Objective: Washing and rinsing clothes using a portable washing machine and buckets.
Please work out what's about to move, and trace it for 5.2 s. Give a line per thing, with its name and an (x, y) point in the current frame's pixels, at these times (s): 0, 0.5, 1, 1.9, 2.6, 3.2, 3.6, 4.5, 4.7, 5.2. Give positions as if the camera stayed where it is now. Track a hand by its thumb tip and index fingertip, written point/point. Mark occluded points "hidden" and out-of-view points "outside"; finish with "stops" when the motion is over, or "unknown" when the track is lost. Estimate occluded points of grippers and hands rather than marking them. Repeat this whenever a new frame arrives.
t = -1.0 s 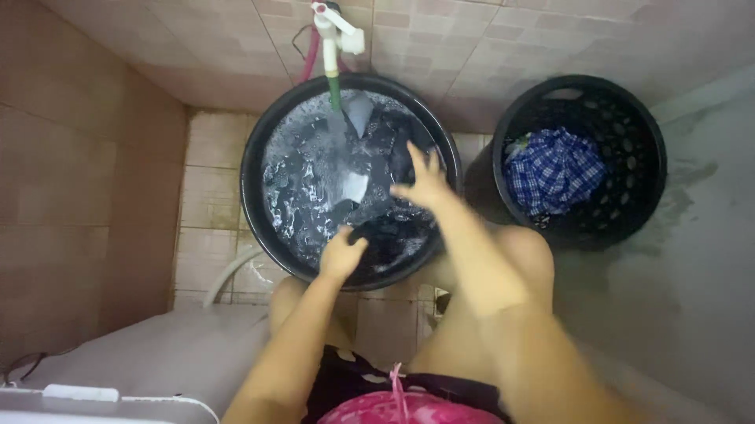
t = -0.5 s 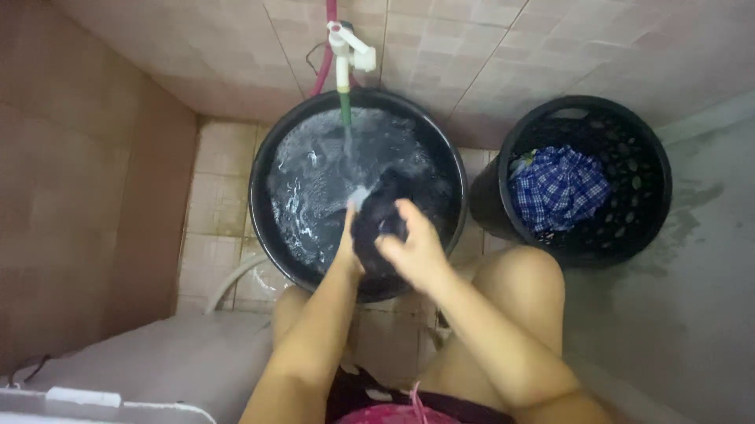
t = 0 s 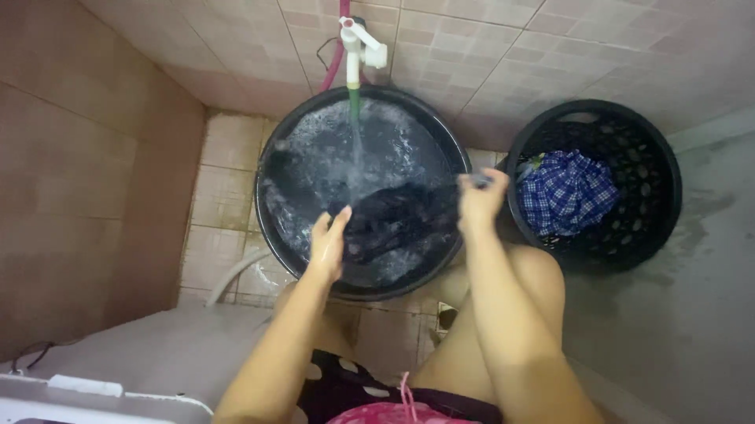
dark navy garment: (401, 219) (377, 241) (332, 247) (367, 246) (353, 197) (359, 216) (353, 203) (367, 223) (364, 213) (367, 209)
left hand: (347, 211)/(348, 210) (358, 251)/(352, 235) (326, 209)/(342, 209) (328, 249)/(327, 248) (232, 204)/(214, 207) (341, 245)/(337, 227) (233, 185)/(241, 181) (352, 260)/(328, 201) (375, 250)/(327, 180) (364, 216)/(357, 184)
right hand: (452, 177)/(468, 169) (406, 235)/(395, 213) (311, 282)/(321, 265) (398, 243)/(393, 215) (478, 189)/(477, 181) (386, 222)/(399, 199) (453, 181)/(461, 175) (383, 213)/(391, 199) (384, 207)/(395, 187) (458, 202)/(462, 192)

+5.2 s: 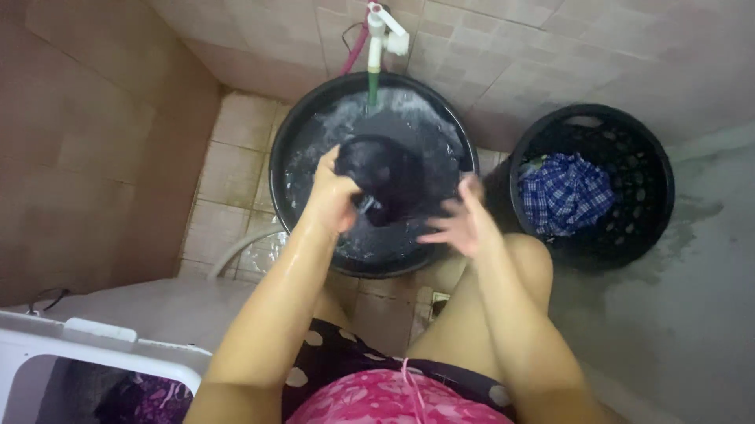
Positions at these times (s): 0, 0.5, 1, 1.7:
dark navy garment: (380, 177) (368, 164) (388, 184) (513, 180)
left hand: (377, 183)/(372, 153) (308, 145)/(334, 137) (382, 171)/(393, 181) (473, 150)/(475, 144)
right hand: (462, 182)/(466, 175) (446, 140)/(425, 135) (360, 276)/(356, 253) (551, 199)/(572, 204)

